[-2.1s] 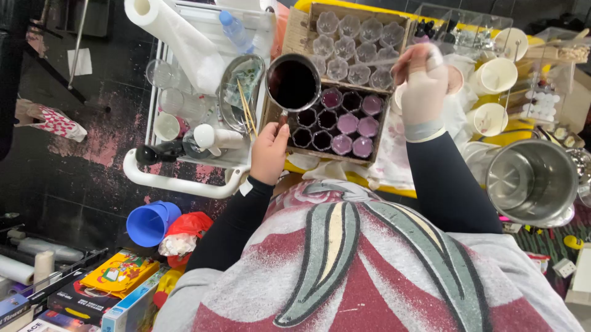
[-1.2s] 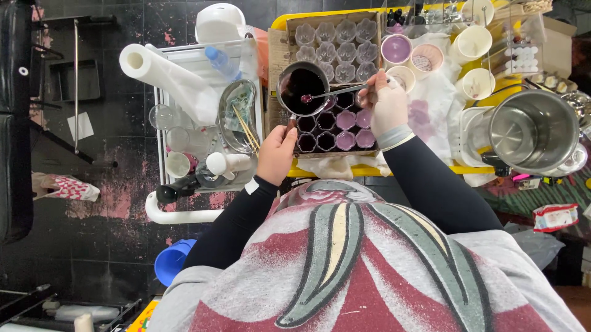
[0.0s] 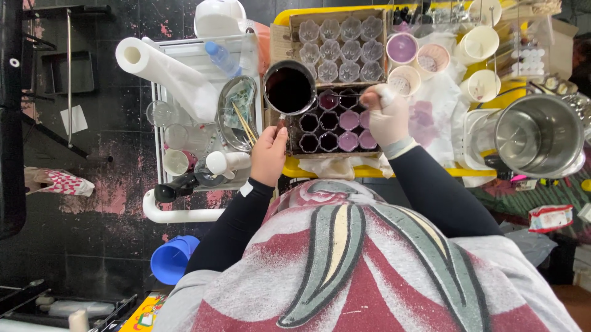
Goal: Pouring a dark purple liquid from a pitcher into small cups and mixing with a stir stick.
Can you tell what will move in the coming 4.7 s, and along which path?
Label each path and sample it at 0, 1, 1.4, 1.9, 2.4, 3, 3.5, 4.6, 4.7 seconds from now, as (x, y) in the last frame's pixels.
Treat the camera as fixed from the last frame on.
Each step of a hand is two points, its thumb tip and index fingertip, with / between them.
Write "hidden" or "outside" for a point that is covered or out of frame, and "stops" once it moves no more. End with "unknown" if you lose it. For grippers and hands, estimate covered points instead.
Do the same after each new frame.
small steel pitcher with wooden handle: (289, 88) (307, 91) (296, 88) (285, 86) (289, 92) (292, 91) (298, 91) (286, 89) (282, 88)
long metal stirring spoon: (351, 95) (338, 93) (360, 82) (351, 94) (340, 111) (343, 113) (363, 84) (357, 80) (362, 85)
left hand: (284, 130)/(287, 138) (298, 133)/(298, 139) (289, 131)/(290, 138) (281, 129)/(283, 136) (283, 133)/(286, 139) (285, 133)/(288, 139) (291, 133)/(291, 139) (282, 132)/(285, 140) (278, 132)/(281, 139)
right hand: (363, 91)/(365, 96) (377, 72)/(365, 85) (411, 64)/(397, 75) (377, 85)/(369, 97) (347, 118)/(347, 117) (350, 117)/(352, 118) (412, 73)/(397, 81) (411, 60)/(395, 73) (410, 66)/(396, 77)

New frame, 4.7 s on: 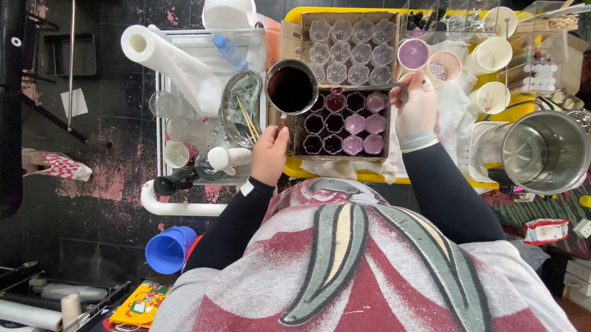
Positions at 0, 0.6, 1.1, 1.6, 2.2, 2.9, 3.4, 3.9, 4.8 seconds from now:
small steel pitcher with wooden handle: (292, 87) (295, 88) (298, 90) (297, 90) (299, 91) (310, 93) (310, 96) (294, 88) (302, 88)
long metal stirring spoon: (371, 88) (358, 99) (350, 108) (346, 105) (352, 98) (345, 97) (344, 100) (372, 90) (359, 105)
left hand: (285, 130)/(288, 137) (288, 131)/(291, 138) (290, 133)/(292, 140) (289, 133)/(292, 140) (291, 134)/(293, 140) (299, 136)/(301, 141) (299, 137)/(300, 142) (287, 132)/(290, 138) (295, 130)/(295, 137)
right hand: (421, 72)/(406, 82) (368, 99)/(372, 103) (358, 110)/(361, 110) (351, 109)/(354, 108) (361, 97)/(365, 98) (376, 87)/(367, 98) (389, 84)/(375, 95) (424, 79)/(409, 89) (378, 93)/(372, 105)

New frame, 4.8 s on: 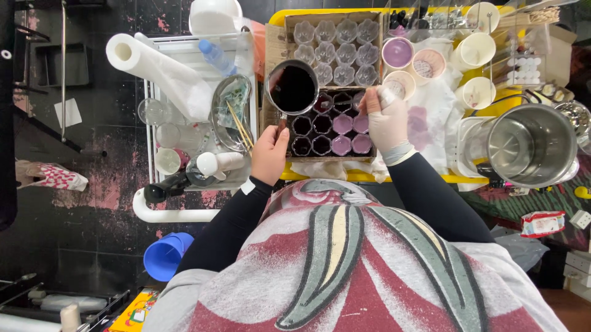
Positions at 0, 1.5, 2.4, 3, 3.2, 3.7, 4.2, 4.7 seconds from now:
right hand: (368, 90)/(363, 103) (358, 97)/(356, 103) (357, 98)/(355, 105) (357, 97)/(356, 103) (357, 97)/(355, 103) (358, 97)/(355, 104) stops

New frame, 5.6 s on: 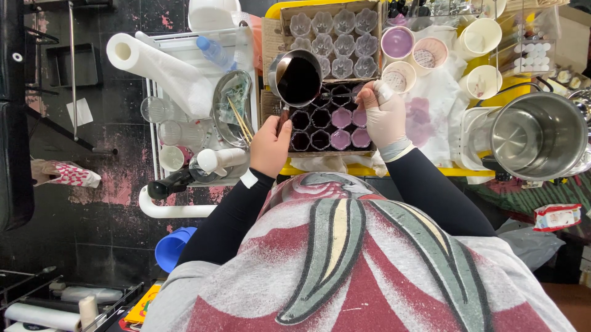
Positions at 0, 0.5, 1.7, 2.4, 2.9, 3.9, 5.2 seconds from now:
small steel pitcher with wooden handle: (296, 78) (292, 73) (291, 83) (294, 84) (303, 77) (318, 74) (327, 103)
long metal stirring spoon: (346, 95) (350, 95) (357, 93) (358, 88) (377, 91) (370, 76) (361, 102)
left hand: (289, 122)/(286, 126) (278, 118)/(280, 127) (274, 125)/(278, 135) (277, 125)/(279, 135) (286, 116)/(288, 126) (293, 111)/(292, 122) (306, 145)/(308, 154)
right hand: (362, 89)/(360, 96) (369, 87)/(365, 94) (383, 85)/(375, 95) (377, 84)/(372, 92) (390, 80)/(382, 89) (416, 114)/(402, 107) (388, 90)/(377, 102)

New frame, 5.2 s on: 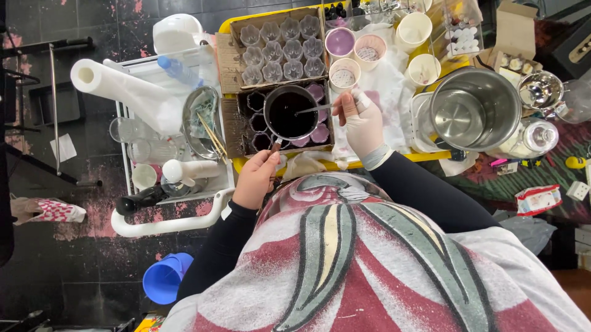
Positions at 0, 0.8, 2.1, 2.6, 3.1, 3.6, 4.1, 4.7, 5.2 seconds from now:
small steel pitcher with wooden handle: (291, 113) (261, 107) (247, 104) (248, 105) (249, 108) (248, 111) (247, 113) (260, 116) (280, 119)
long metal stirring spoon: (321, 108) (331, 104) (328, 121) (327, 121) (327, 119) (324, 119) (321, 119) (308, 105) (302, 120)
left hand: (275, 155)/(278, 163) (249, 147)/(253, 157) (234, 144)/(237, 155) (234, 146)/(237, 156) (236, 148)/(239, 158) (236, 150)/(239, 160) (235, 153)/(238, 162) (247, 155)/(250, 164) (262, 157)/(264, 165)
right hand: (345, 95)/(337, 106) (379, 87)/(365, 99) (351, 105)/(343, 117) (347, 103)/(341, 116) (345, 102)/(339, 114) (341, 99)/(337, 114) (335, 101)/(332, 114) (347, 93)/(338, 104) (338, 98)/(330, 109)

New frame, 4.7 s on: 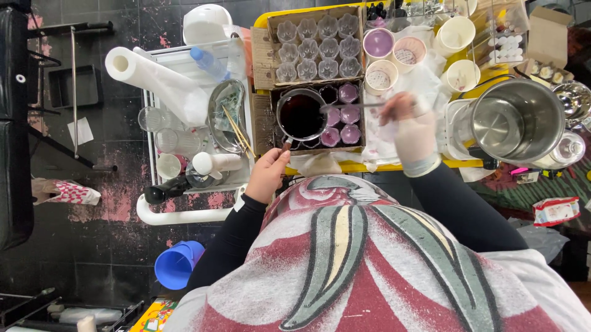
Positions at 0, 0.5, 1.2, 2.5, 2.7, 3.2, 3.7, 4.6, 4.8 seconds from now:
small steel pitcher with wooden handle: (301, 114) (322, 118) (300, 104) (303, 109) (303, 109) (303, 111) (306, 111) (302, 112) (301, 112)
long metal stirring spoon: (358, 106) (345, 120) (376, 123) (365, 130) (363, 133) (358, 142) (352, 146) (366, 123) (365, 114)
left hand: (286, 153)/(287, 162) (302, 156)/(302, 164) (285, 144)/(285, 153) (287, 146)/(287, 157) stops
right hand: (402, 96)/(389, 107) (385, 100)/(375, 111) (423, 106)/(411, 117) (389, 124)/(382, 133) (382, 134)/(379, 136) (367, 154)/(370, 151) (357, 171)/(361, 160) (381, 112)/(377, 120) (377, 98)/(372, 109)

